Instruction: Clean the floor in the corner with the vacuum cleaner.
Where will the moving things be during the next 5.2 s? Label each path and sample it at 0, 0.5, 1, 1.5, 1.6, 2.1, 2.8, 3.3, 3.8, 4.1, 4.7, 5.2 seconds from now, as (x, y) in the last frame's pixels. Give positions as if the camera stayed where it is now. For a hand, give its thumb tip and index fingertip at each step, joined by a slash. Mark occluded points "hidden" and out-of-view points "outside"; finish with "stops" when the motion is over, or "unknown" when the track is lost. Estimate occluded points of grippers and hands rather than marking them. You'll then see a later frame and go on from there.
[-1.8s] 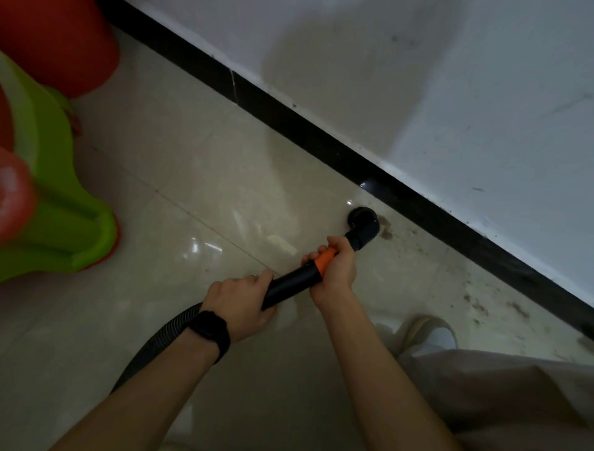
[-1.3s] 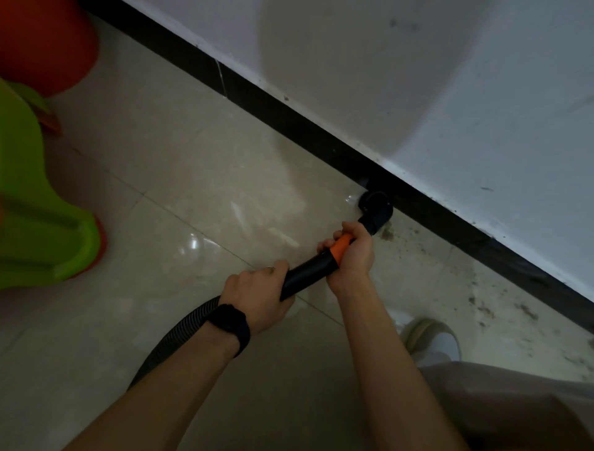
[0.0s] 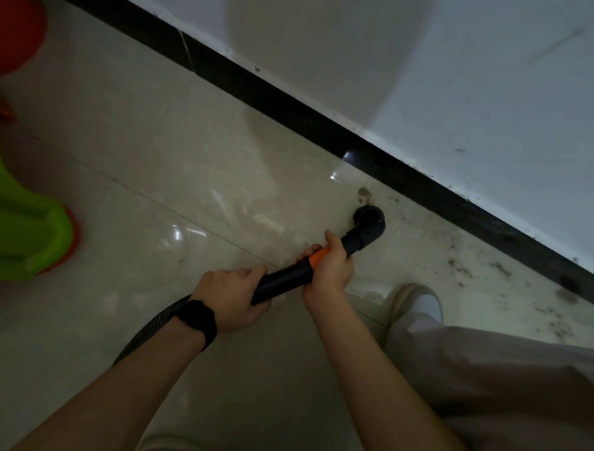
black vacuum hose with orange-collared handle and brush nozzle: (304, 271) (307, 252) (315, 235) (293, 268) (304, 281) (316, 264) (339, 255) (333, 238) (307, 287) (351, 315) (365, 307) (337, 283)
left hand: (273, 293)/(264, 274) (277, 275)/(266, 255) (286, 259)/(274, 242) (265, 291)/(252, 276) (273, 300)/(263, 283) (286, 285)/(275, 266) (306, 274)/(297, 252) (307, 260)/(295, 248) (278, 312)/(261, 295) (319, 335)/(305, 314) (335, 323)/(324, 303) (307, 310)/(297, 289)
right hand: (317, 236)/(322, 242) (314, 217)/(320, 221) (321, 204)/(328, 206) (308, 233)/(315, 240) (320, 249)/(327, 256) (328, 233)/(334, 238) (349, 225)/(354, 228) (345, 205)/(348, 209) (326, 251)/(334, 257) (374, 281)/(379, 286) (388, 278)/(394, 283) (353, 251)/(360, 255)

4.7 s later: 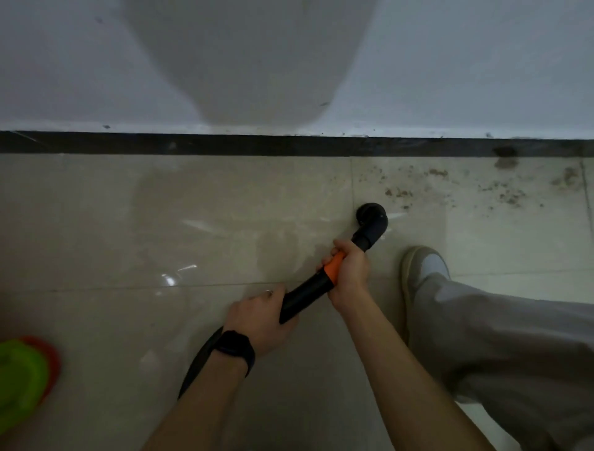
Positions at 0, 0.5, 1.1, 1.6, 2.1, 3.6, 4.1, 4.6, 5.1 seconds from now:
black vacuum hose with orange-collared handle and brush nozzle: (319, 282) (287, 274) (287, 240) (321, 270) (332, 241) (341, 267) (340, 244) (315, 230) (307, 253)
left hand: (298, 310)/(284, 297) (270, 312)/(256, 298) (271, 275)/(253, 266) (298, 297)/(285, 280) (309, 269)/(296, 251) (315, 286)/(304, 268) (317, 267)/(304, 251) (296, 257)/(279, 248) (289, 280)/(273, 267)
right hand: (329, 245)/(337, 246) (288, 239)/(297, 238) (284, 207)/(291, 207) (328, 236)/(335, 238) (334, 207)/(340, 208) (354, 233)/(357, 236) (348, 212)/(352, 212) (320, 196)/(324, 196) (318, 218)/(322, 221)

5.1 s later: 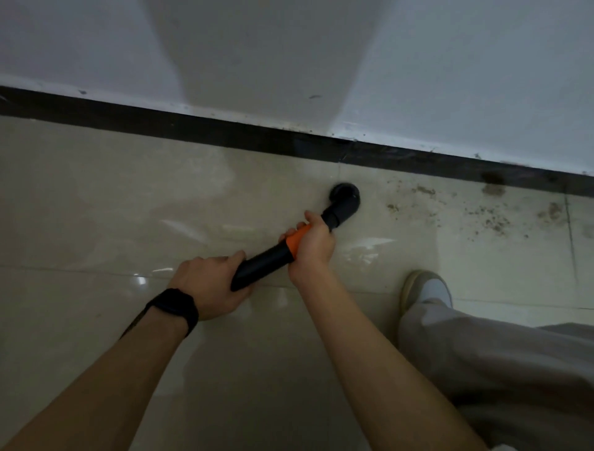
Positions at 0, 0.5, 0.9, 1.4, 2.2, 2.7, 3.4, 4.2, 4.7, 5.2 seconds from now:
black vacuum hose with orange-collared handle and brush nozzle: (281, 253) (335, 281) (338, 260) (341, 237) (276, 246) (346, 285) (359, 248) (261, 235) (140, 223) hidden
left hand: (257, 280)/(242, 264) (305, 300)/(295, 278) (312, 281)/(301, 261) (316, 260)/(302, 245) (256, 273)/(239, 263) (317, 303)/(308, 281) (334, 268)/(321, 251) (243, 263)/(224, 257) (154, 278)/(134, 282) unknown
right hand: (297, 217)/(302, 221) (354, 247)/(358, 254) (353, 224)/(355, 227) (351, 202)/(356, 205) (288, 208)/(293, 210) (366, 252)/(369, 258) (373, 214)/(377, 217) (272, 199)/(278, 198) (116, 186)/(118, 186) unknown

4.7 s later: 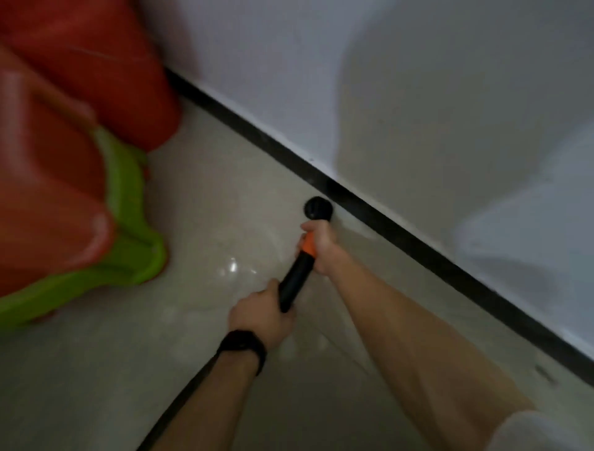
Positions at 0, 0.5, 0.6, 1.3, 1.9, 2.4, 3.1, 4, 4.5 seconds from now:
black vacuum hose with orange-collared handle and brush nozzle: (303, 261) outside hidden hidden hidden hidden hidden outside outside
left hand: (292, 303)/(279, 297) outside unknown
right hand: (301, 229)/(305, 231) (110, 340)/(169, 368) unknown

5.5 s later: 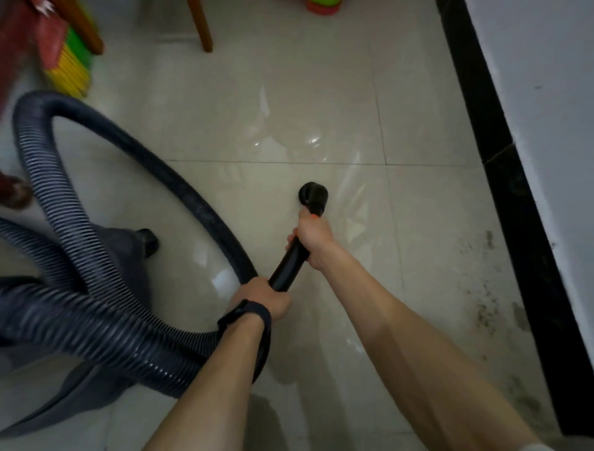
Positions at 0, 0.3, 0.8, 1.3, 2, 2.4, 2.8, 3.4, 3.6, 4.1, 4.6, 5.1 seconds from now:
black vacuum hose with orange-collared handle and brush nozzle: (297, 253) (292, 266) (267, 276) (357, 205) (379, 256) (408, 288) (415, 279) (442, 270) (441, 260) (446, 237) (440, 259) (371, 269)
left hand: (281, 297)/(276, 293) (276, 320)/(269, 313) (265, 331)/(255, 327) (334, 235)/(325, 231) (340, 280)/(337, 262) (368, 308)/(364, 297) (382, 293)/(380, 283) (416, 279)/(412, 270) (417, 274)/(414, 267) (432, 272)/(429, 271) (416, 286)/(412, 285) (337, 279)/(335, 272)
right hand: (300, 211)/(295, 224) (296, 221)/(293, 235) (266, 227)/(272, 239) (369, 173)/(363, 180) (411, 231)/(397, 238) (433, 262)/(420, 271) (447, 256)/(437, 269) (480, 248)/(465, 256) (477, 236)/(463, 243) (461, 209)/(457, 215) (454, 237)/(455, 240) (393, 256)/(397, 261)

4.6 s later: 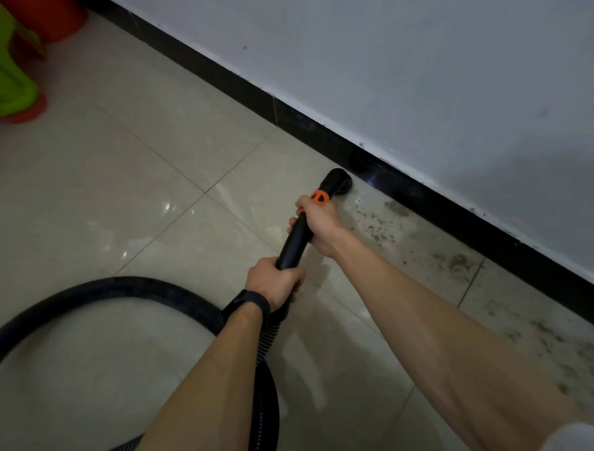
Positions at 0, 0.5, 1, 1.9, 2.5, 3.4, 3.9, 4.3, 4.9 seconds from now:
black vacuum hose with orange-collared handle and brush nozzle: (300, 234) (257, 300) (293, 331) (310, 263) (318, 237) (280, 301) (306, 280) (329, 269) (342, 262)
left hand: (300, 277)/(298, 278) (237, 341)/(228, 338) (266, 360)/(254, 350) (290, 290)/(279, 286) (304, 263)/(293, 258) (260, 327)/(247, 326) (287, 301)/(272, 295) (307, 289)/(294, 283) (319, 282)/(310, 277)
right hand: (295, 206)/(299, 206) (264, 269)/(270, 272) (308, 296)/(315, 306) (311, 232)/(320, 236) (313, 209)/(320, 211) (293, 269)/(299, 275) (316, 246)/(322, 252) (335, 237)/(339, 243) (348, 230)/(353, 237)

